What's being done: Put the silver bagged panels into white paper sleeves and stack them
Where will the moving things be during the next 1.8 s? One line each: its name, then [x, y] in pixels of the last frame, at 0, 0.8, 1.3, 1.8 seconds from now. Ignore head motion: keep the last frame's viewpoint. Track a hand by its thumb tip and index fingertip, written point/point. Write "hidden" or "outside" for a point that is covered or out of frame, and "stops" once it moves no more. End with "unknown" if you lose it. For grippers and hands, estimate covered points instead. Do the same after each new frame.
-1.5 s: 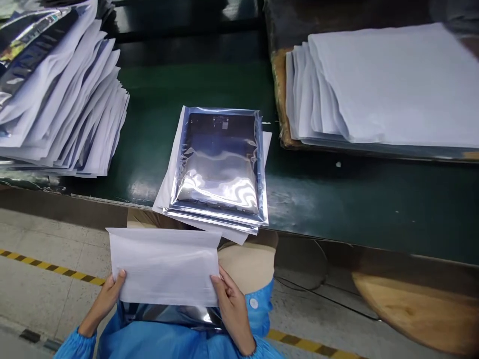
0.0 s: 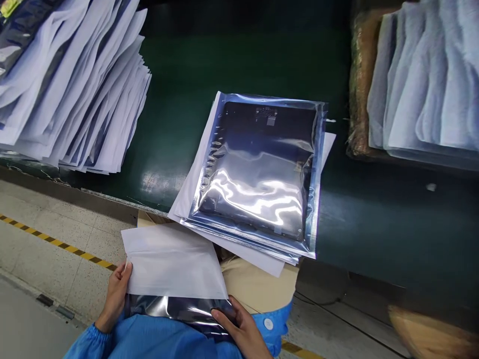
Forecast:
white paper sleeve: [174, 263] [167, 259] [170, 275] [176, 294]
silver bagged panel: [178, 307] [175, 298] [182, 314] hidden
left hand: [132, 264]/[132, 259] [126, 244]/[134, 247] [123, 262]/[128, 264] [134, 285]/[136, 283]
right hand: [213, 308]/[211, 298] [206, 242]/[204, 235] [210, 253]/[206, 247] [219, 280]/[216, 274]

